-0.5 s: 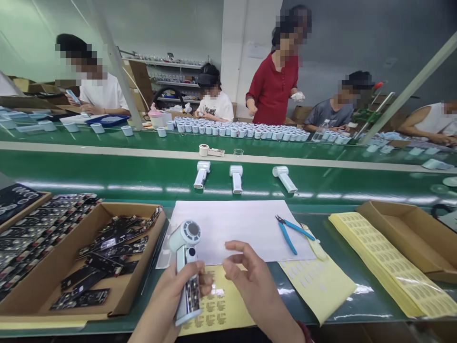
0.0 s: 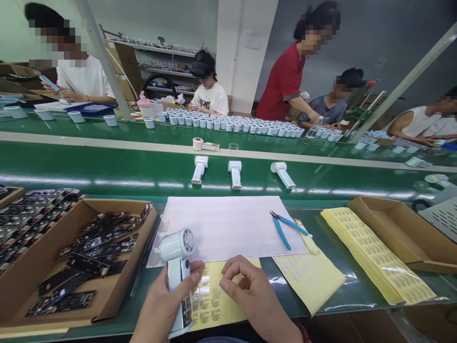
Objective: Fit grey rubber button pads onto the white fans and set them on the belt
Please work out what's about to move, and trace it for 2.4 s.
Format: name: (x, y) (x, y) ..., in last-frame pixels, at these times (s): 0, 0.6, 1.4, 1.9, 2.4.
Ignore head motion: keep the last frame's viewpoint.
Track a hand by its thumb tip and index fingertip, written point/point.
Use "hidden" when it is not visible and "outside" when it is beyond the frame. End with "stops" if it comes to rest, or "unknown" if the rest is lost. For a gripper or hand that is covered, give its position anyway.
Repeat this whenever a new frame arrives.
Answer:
white handheld fan: (179, 276) (181, 254) (167, 164) (159, 172) (159, 172)
left hand: (203, 269)/(197, 263) (180, 241)/(184, 233) (169, 168)/(169, 166) (87, 180)/(88, 177) (10, 237)/outside
right hand: (220, 281)/(223, 288) (188, 278)/(189, 282) (236, 241)/(234, 234) unknown

